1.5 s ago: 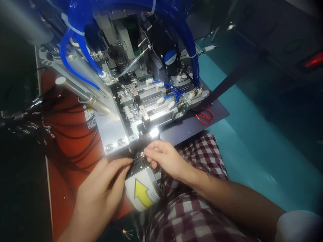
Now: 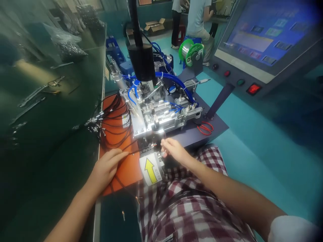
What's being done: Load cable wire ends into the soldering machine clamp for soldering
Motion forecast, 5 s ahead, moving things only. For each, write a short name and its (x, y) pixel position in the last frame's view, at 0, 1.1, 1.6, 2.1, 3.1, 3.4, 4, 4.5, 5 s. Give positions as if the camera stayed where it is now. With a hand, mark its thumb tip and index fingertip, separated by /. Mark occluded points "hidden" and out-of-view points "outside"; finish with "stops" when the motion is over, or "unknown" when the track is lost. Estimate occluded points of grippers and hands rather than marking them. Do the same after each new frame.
black cable with stripped wire ends: (127, 147) (127, 147) (127, 147) (127, 147) (124, 141) (120, 144) stops
black cable with stripped wire ends: (123, 186) (123, 186) (123, 186) (123, 186) (123, 186) (125, 173) (130, 153) (126, 159) (134, 158)
left hand: (115, 159)/(126, 155) (114, 156)/(132, 154) (113, 158)/(132, 154) (113, 158)/(131, 154) (116, 146)/(129, 141) (122, 170)/(124, 170) (132, 154)/(141, 152) (138, 164)/(144, 160) (146, 160)/(148, 160)
right hand: (161, 141)/(163, 148) (175, 172)/(173, 176) (188, 174)/(187, 178) (185, 176)/(185, 180) (188, 184)/(189, 189) (182, 182)/(183, 188) (172, 161)/(170, 164) (154, 158)/(157, 164) (150, 159)/(152, 159)

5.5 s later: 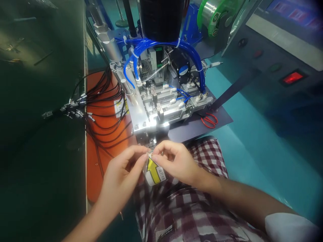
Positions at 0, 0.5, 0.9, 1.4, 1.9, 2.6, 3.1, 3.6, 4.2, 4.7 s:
black cable with stripped wire ends: (132, 155) (127, 156) (121, 159) (118, 161) (119, 162) (123, 164) (125, 166) (119, 162) (120, 163) (120, 160)
left hand: (149, 156)/(148, 155) (147, 157)/(145, 156) (145, 156)/(142, 153) (142, 153)/(140, 159) (143, 154)/(141, 159) (145, 157)/(144, 163) (147, 160)/(145, 164) (144, 155)/(142, 160) (142, 156)/(141, 160) (145, 151)/(141, 157)
right hand: (152, 159)/(155, 159) (148, 156)/(150, 158) (145, 160)/(147, 165) (148, 152)/(149, 155) (140, 162)/(148, 160) (144, 161)/(151, 161) (146, 154)/(150, 158) (147, 149)/(148, 153) (145, 153)/(148, 157) (150, 151)/(151, 155)

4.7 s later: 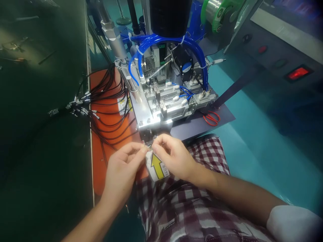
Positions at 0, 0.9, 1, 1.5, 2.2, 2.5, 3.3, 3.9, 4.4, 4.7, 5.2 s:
black cable with stripped wire ends: (131, 151) (132, 151) (133, 151) (133, 150) (132, 152) (133, 151) (138, 143) stops
left hand: (149, 147)/(145, 153) (147, 148)/(145, 153) (148, 149)/(146, 153) (147, 149)/(146, 153) (151, 149)/(147, 155) (150, 149)/(147, 155) (158, 140)/(153, 147) (161, 143)/(158, 146) (149, 145)/(157, 142) (147, 144)/(155, 139) (149, 145)/(155, 139)
right hand: (154, 147)/(155, 151) (152, 149)/(154, 151) (151, 149)/(154, 151) (150, 150)/(154, 152) (154, 149)/(155, 151) (152, 150)/(154, 151) (160, 139)/(162, 144) (161, 140)/(165, 143) (161, 135)/(166, 140) stops

